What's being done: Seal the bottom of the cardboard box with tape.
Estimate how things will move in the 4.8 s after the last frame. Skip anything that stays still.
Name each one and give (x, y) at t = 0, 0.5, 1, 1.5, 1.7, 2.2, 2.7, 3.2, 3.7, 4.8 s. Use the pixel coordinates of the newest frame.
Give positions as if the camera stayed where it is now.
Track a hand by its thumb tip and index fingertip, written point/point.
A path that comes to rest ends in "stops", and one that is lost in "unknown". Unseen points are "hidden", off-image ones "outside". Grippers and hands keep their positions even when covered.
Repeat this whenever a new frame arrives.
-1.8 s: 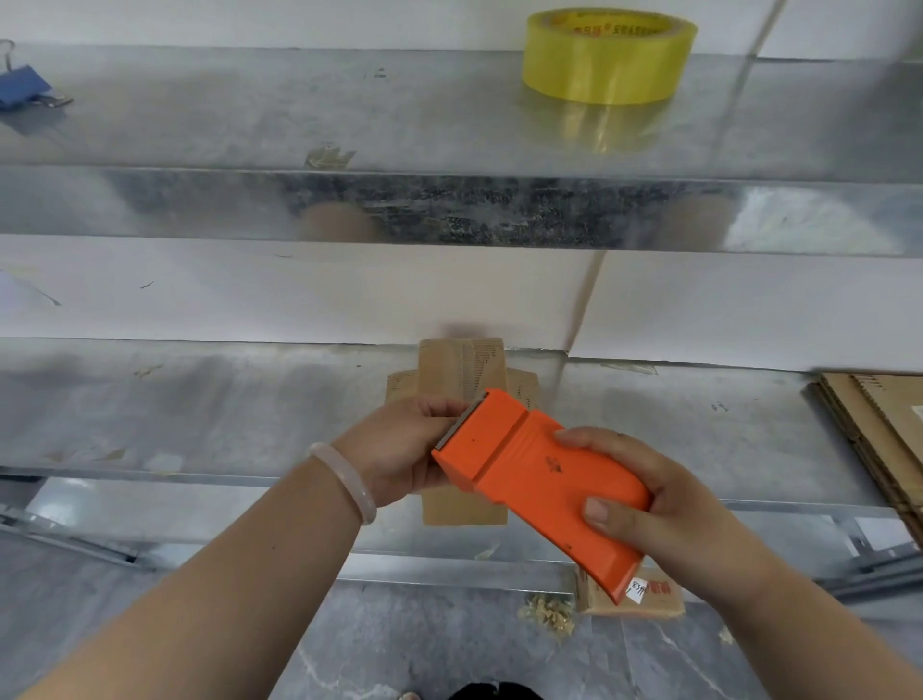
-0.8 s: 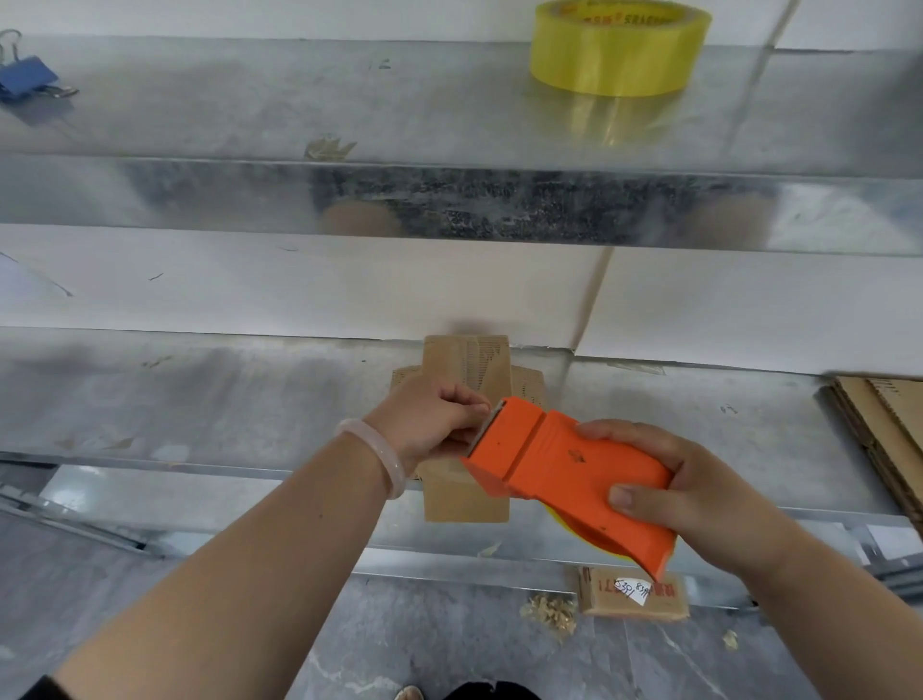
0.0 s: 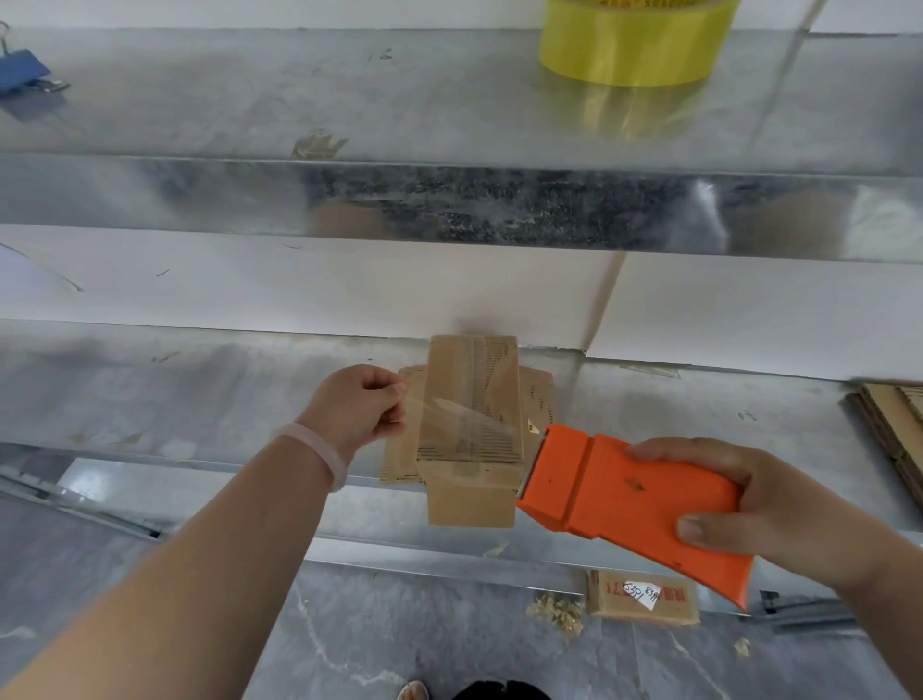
orange tape dispenser: (635, 505) (661, 490) (626, 506) (646, 507) (622, 487) (662, 460) (664, 437) (686, 433) stops
strip of clear tape: (464, 424) (468, 429) (560, 439) (514, 429) (550, 451) (573, 455) (457, 394) (486, 403) (484, 436) (470, 470)
left hand: (397, 390)/(404, 390) (377, 398)/(385, 398) (557, 423)/(559, 436) (459, 394)/(471, 404) (529, 442)/(536, 457) (544, 384)/(564, 401) (437, 368)/(456, 369) (473, 371)/(488, 373) (426, 391)/(431, 396) (392, 443)/(395, 429)
right hand: (706, 559)/(633, 457) (682, 497)/(648, 420) (611, 490)/(590, 438) (633, 484)/(614, 431) (609, 469)/(594, 417) (661, 441)/(657, 399) (666, 453)/(684, 406) (590, 414)/(593, 367) (534, 482)/(530, 471) (549, 459)/(546, 467)

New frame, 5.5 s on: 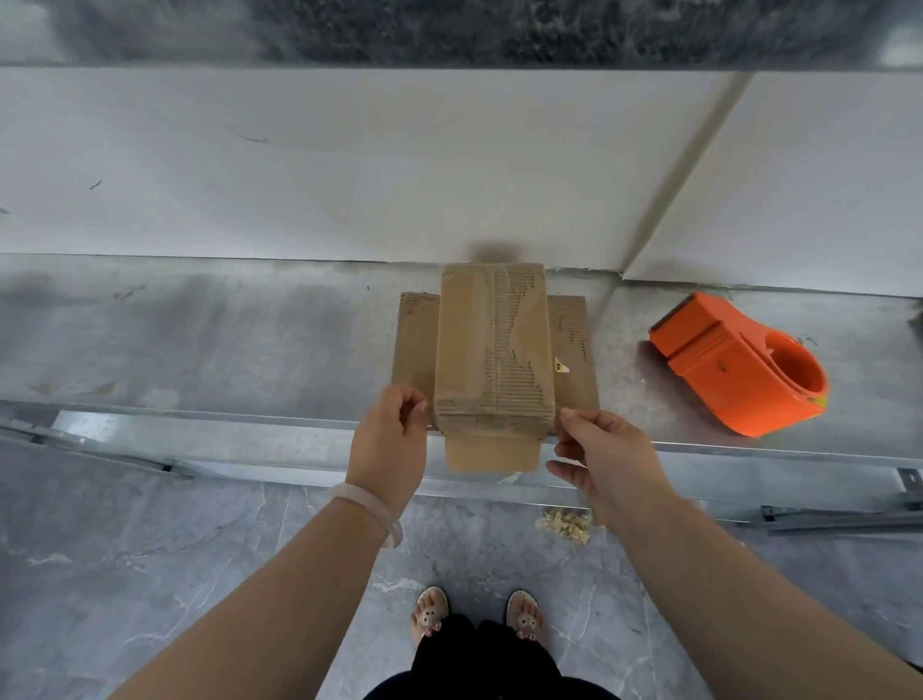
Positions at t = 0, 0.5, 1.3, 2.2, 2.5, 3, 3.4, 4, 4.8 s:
left hand: (418, 402)/(425, 408) (425, 410)/(435, 413) (467, 404)/(471, 383) (440, 403)/(437, 382) (447, 425)/(434, 389) (434, 409)/(437, 387) (466, 370)/(448, 387) (474, 396)/(450, 351) (434, 401)/(460, 368)
right hand: (560, 412)/(558, 420) (556, 416)/(550, 431) (530, 409)/(524, 390) (546, 416)/(545, 399) (531, 443)/(548, 397) (549, 412)/(547, 395) (504, 387)/(525, 374) (516, 398)/(528, 349) (552, 413)/(538, 370)

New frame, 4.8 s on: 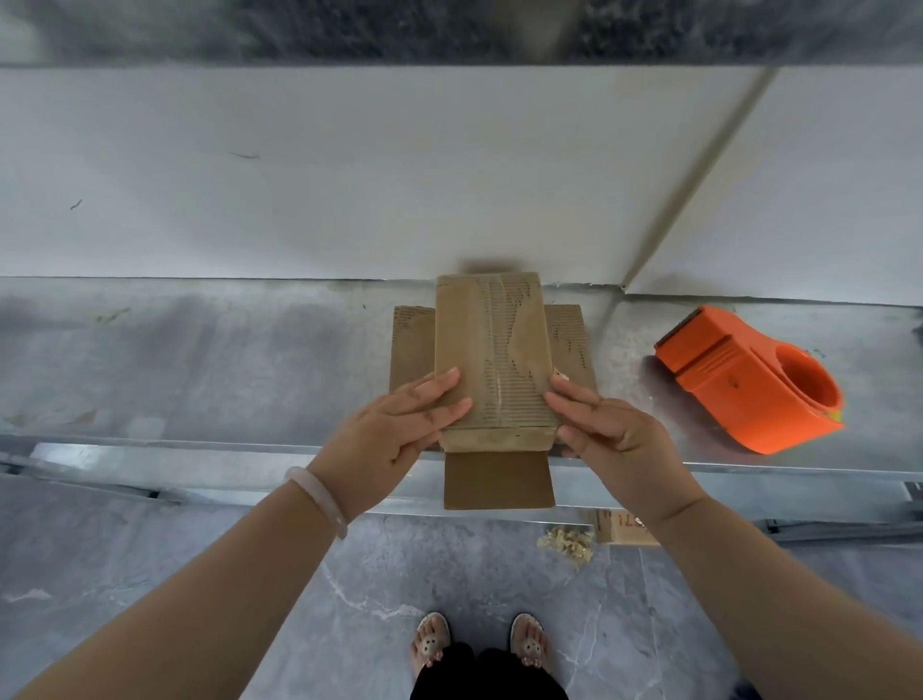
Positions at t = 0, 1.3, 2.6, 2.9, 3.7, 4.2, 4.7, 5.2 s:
small plain cardboard box: (493, 372) (490, 360) (486, 355) (489, 370) (542, 385) (543, 388) (524, 401) (505, 419)
left hand: (436, 425)/(463, 389) (430, 421)/(434, 406) (475, 386)/(469, 333) (484, 440)/(489, 394) (517, 348)/(462, 296) (470, 283)/(477, 279) (500, 262)/(505, 267) (455, 379)/(451, 336)
right hand: (560, 434)/(545, 390) (550, 419)/(548, 405) (514, 387)/(519, 329) (549, 400)/(523, 357) (618, 384)/(653, 371) (605, 391)/(665, 367) (590, 403)/(642, 358) (571, 382)/(570, 330)

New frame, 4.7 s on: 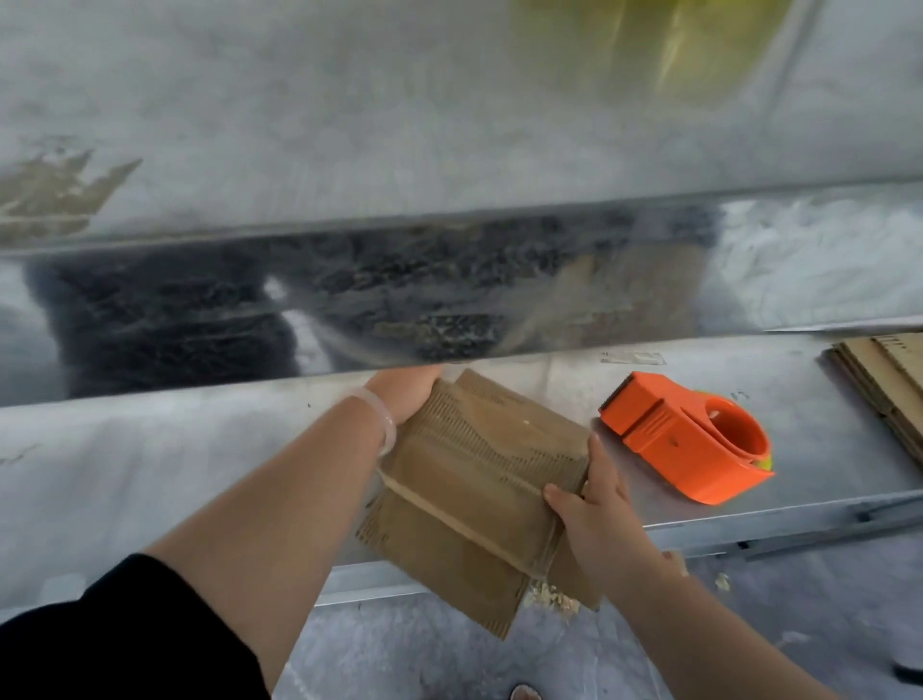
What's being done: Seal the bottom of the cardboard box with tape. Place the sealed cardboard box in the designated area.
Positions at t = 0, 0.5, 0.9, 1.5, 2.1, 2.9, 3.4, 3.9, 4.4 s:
small plain cardboard box: (483, 488) (465, 516) (460, 518) (462, 516) (455, 486) (460, 466) (447, 478) (445, 478) (434, 496)
left hand: (442, 351)/(447, 353) (411, 480)/(401, 434) (444, 528)/(435, 480) (407, 501)/(368, 453) (390, 536)/(323, 465) (398, 529)/(353, 458) (335, 503)/(314, 454) (322, 503)/(303, 445) (302, 525)/(288, 478)
right hand: (547, 482)/(589, 427) (525, 468)/(517, 414) (482, 514)/(473, 463) (507, 474)/(532, 411) (563, 456)/(573, 440) (541, 494)/(552, 430) (562, 463)/(562, 429) (560, 472)/(556, 400) (553, 491)/(539, 419)

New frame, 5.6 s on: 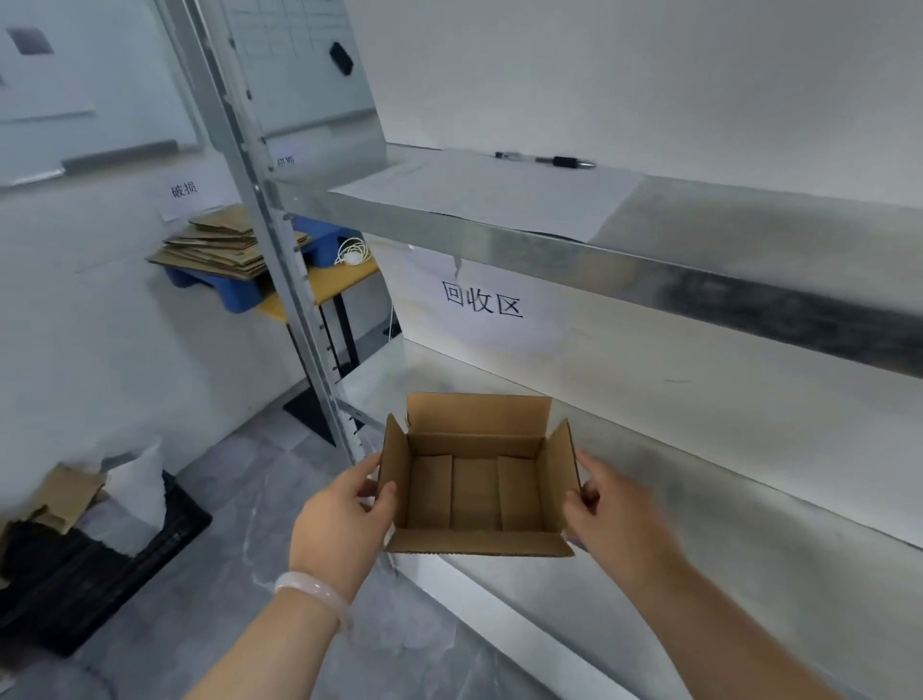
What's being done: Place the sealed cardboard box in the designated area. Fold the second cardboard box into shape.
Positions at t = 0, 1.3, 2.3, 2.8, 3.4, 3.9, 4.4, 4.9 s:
small plain cardboard box: (477, 478) (380, 377) (331, 324) (349, 330) hidden hidden hidden hidden
left hand: (388, 478)/(382, 446) (352, 377)/(350, 345) (335, 356)/(350, 326) (527, 419)/(562, 393) outside unknown
right hand: (569, 490)/(564, 443) (416, 415)/(474, 414) (386, 367)/(416, 350) (544, 476)/(610, 454) unknown

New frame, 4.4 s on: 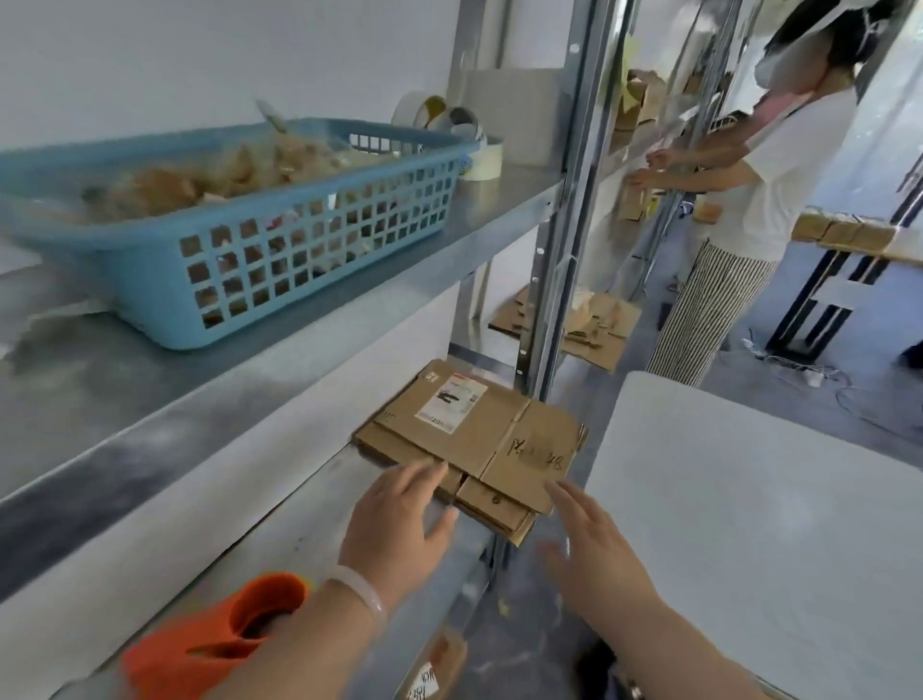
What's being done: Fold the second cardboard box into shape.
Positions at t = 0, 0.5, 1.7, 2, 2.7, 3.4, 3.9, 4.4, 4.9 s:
cardboard box with shipping label: (483, 430) (490, 432) (455, 437) (355, 516) outside outside outside outside outside
left hand: (453, 502)/(445, 456) (442, 421)/(427, 402) (369, 452)/(347, 449) (236, 603)/(208, 596) outside outside outside outside outside
right hand: (537, 528)/(549, 469) (554, 432)/(578, 425) (512, 365)/(504, 360) (421, 417)/(413, 405) outside outside outside outside outside

